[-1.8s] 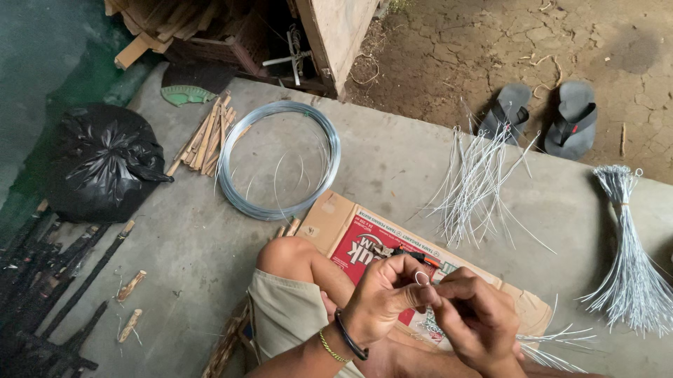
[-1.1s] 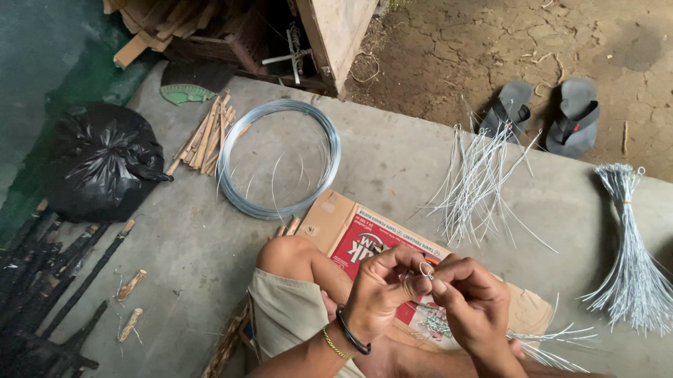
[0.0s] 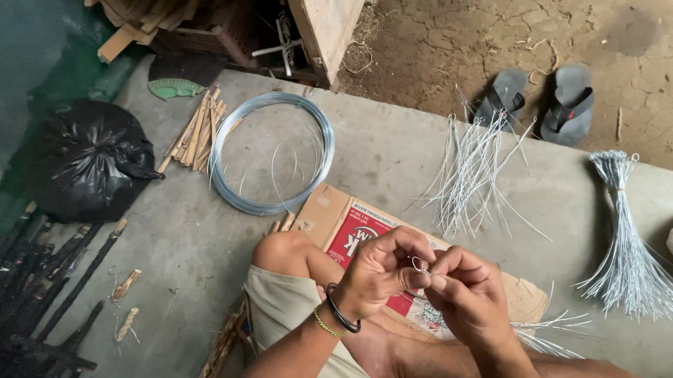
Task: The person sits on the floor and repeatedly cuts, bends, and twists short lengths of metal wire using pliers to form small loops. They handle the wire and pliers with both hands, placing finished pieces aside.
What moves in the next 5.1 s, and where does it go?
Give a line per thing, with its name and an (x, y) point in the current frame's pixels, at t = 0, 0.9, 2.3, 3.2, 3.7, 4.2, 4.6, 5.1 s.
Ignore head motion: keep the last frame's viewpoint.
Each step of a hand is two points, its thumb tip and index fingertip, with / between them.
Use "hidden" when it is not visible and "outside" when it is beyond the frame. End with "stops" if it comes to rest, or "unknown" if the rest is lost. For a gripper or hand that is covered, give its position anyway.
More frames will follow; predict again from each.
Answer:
black and orange cutting pliers: (412, 249) (412, 249) (412, 249) (396, 250) (395, 254) (400, 247) (406, 249) (402, 246)
thin looped wire: (420, 266) (398, 260) (406, 283) (388, 226) (382, 219) (398, 230) (416, 258) (406, 241)
left hand: (424, 279)/(424, 258) (400, 256)/(395, 264) (404, 283)/(399, 278) (368, 237)/(371, 238) (362, 231)/(364, 235) (371, 243)/(372, 248) (390, 265)/(390, 270) (381, 250)/(379, 257)
right hand: (441, 278)/(441, 280) (405, 276)/(409, 272) (410, 289)/(416, 292) (390, 271)/(396, 263) (398, 275)/(401, 244) (389, 265)/(401, 253) (398, 266)/(400, 232) (399, 262)/(403, 239)

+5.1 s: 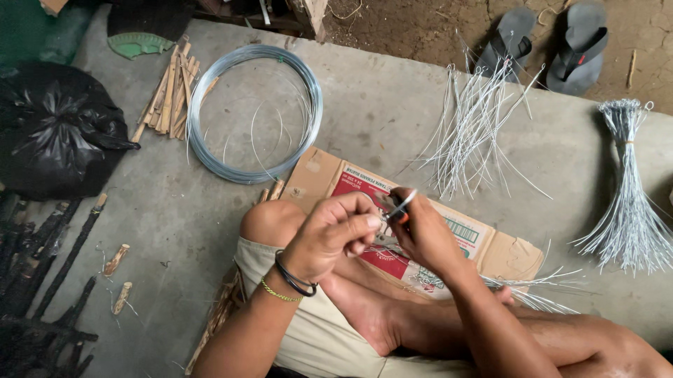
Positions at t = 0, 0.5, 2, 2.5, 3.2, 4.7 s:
black and orange cutting pliers: (397, 214) (438, 224) stops
grey metal pliers: (385, 244) (377, 239) (406, 244) (407, 247) (400, 237) (396, 228)
thin looped wire: (402, 206) (388, 198) (422, 232) (425, 237) (417, 214) (399, 213)
left hand: (374, 218)/(372, 224) (361, 213)/(361, 217) (388, 245)/(386, 248) (393, 252)/(390, 253) (388, 239)/(380, 236) (387, 230)/(384, 234)
right hand: (395, 223)/(399, 198) (390, 231)/(390, 227) (393, 237)/(394, 213) (396, 240)/(398, 221) stops

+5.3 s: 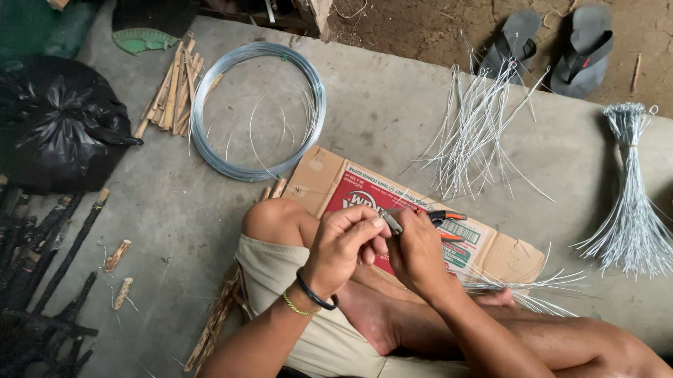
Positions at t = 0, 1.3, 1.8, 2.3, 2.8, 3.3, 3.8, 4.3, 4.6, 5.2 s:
grey metal pliers: (392, 224) (394, 224) (393, 222) (391, 217) (388, 215) (380, 217) (383, 218) (385, 223) (388, 227) (396, 242)
thin looped wire: (393, 210) (398, 205) (398, 204) (394, 201) (391, 195) (379, 193) (387, 206) (419, 237) (408, 233) (375, 231)
left hand: (378, 220)/(385, 235) (380, 233)/(378, 221) (382, 223)/(380, 229) (379, 215)/(381, 222) (376, 218)/(373, 209) (363, 203)/(364, 198) (363, 207)/(372, 198) (407, 231)/(410, 223) (407, 227)/(406, 222) (343, 201)/(355, 199)
right hand: (392, 237)/(392, 224) (392, 239)/(396, 225) (388, 235)/(395, 222) (392, 229)/(393, 213) (386, 233)/(393, 219) (381, 232)/(384, 217) (390, 229)/(391, 214) (412, 235)/(420, 217) (401, 243)/(398, 231) (391, 238)/(381, 242)

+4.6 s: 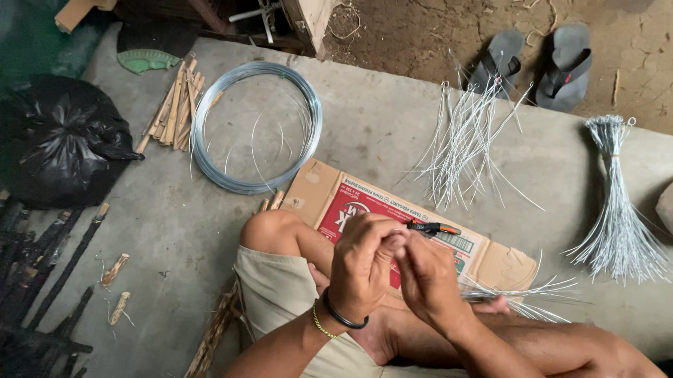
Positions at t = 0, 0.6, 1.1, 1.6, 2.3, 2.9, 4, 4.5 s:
black and orange cutting pliers: (431, 229) (431, 229) (431, 229) (431, 229) (418, 230) (426, 232) (387, 225) (389, 225)
thin looped wire: (404, 237) (372, 235) (276, 234) (321, 267) (373, 226) (365, 216) (367, 208) (367, 215)
left hand: (402, 230)/(401, 225) (343, 205)/(353, 204) (140, 210)/(155, 210) (268, 239)/(274, 234) (350, 223)/(354, 221) (348, 214)/(354, 207) (359, 216)/(365, 205) (362, 219)/(367, 210)
right hand: (397, 248)/(394, 237) (388, 243)/(378, 248) (366, 252)/(364, 248) (356, 272)/(352, 267) (418, 238)/(420, 213) (432, 249)/(440, 225) (380, 251)/(384, 215) (381, 246)/(383, 221)

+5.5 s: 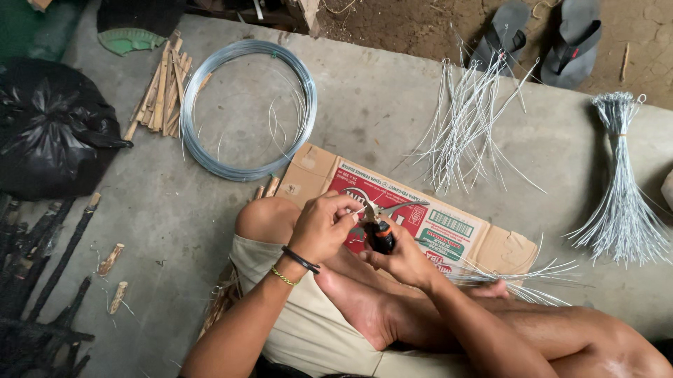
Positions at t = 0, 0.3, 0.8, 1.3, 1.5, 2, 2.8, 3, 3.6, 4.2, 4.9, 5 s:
black and orange cutting pliers: (377, 231) (376, 234) (391, 214) (395, 241) stops
thin looped wire: (360, 211) (356, 215) (374, 227) (382, 164) (410, 148) hidden hidden hidden hidden hidden hidden hidden
thin folded wire: hidden hidden hidden hidden hidden hidden hidden hidden (353, 240) (342, 232) (379, 243) (384, 252)
left hand: (354, 214)/(359, 208) (349, 217)/(355, 211) (366, 227)/(374, 230) (401, 255)/(406, 254) (407, 247)/(420, 243) (377, 221)/(379, 208) (378, 244)/(382, 248) (378, 237)/(383, 241) (348, 246)/(344, 230) (299, 275)/(281, 244) (360, 279)/(350, 262) (364, 286)/(349, 274)
right hand: (360, 257)/(359, 226) (361, 253)/(364, 233) (390, 221)/(403, 199) (402, 215)/(395, 201) (410, 205)/(407, 192) (502, 185)/(515, 175) (388, 213)/(388, 191) (374, 193)/(381, 172) (365, 165)/(363, 155) (409, 189)/(405, 175) (378, 277)/(383, 253) (371, 271)/(376, 253)

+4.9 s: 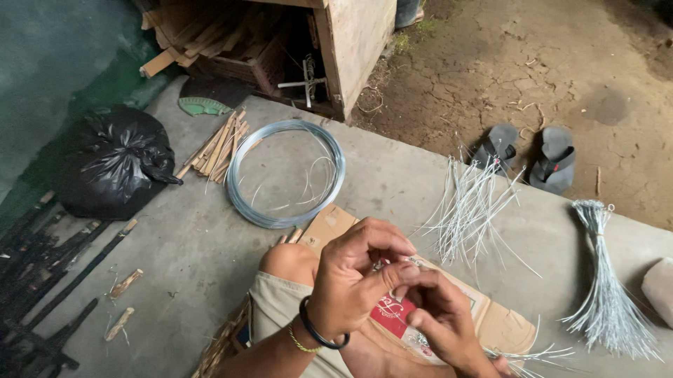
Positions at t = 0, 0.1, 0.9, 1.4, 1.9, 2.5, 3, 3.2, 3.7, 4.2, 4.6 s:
thin folded wire: (413, 262) (418, 268) (346, 241) (346, 242) (207, 258) (342, 325) (401, 329) (394, 340) (480, 265) stops
left hand: (409, 270)/(404, 256) (413, 273)/(406, 260) (327, 215)/(313, 190) (285, 214)/(292, 202) (2, 235)/(12, 215) (364, 255)/(374, 240) (444, 282)/(449, 257) (452, 287)/(458, 262) (476, 275)/(472, 266) (481, 276)/(472, 271) (477, 309)/(482, 276)
right hand: (402, 306)/(408, 285) (398, 298)/(403, 283) (405, 279)/(404, 279) (399, 281)/(400, 281) (391, 284)/(395, 275) (443, 281)/(447, 251) (477, 288)/(483, 277) (471, 287)/(476, 280) (471, 295)/(488, 271) (484, 279)/(494, 270) (486, 278)/(491, 276)

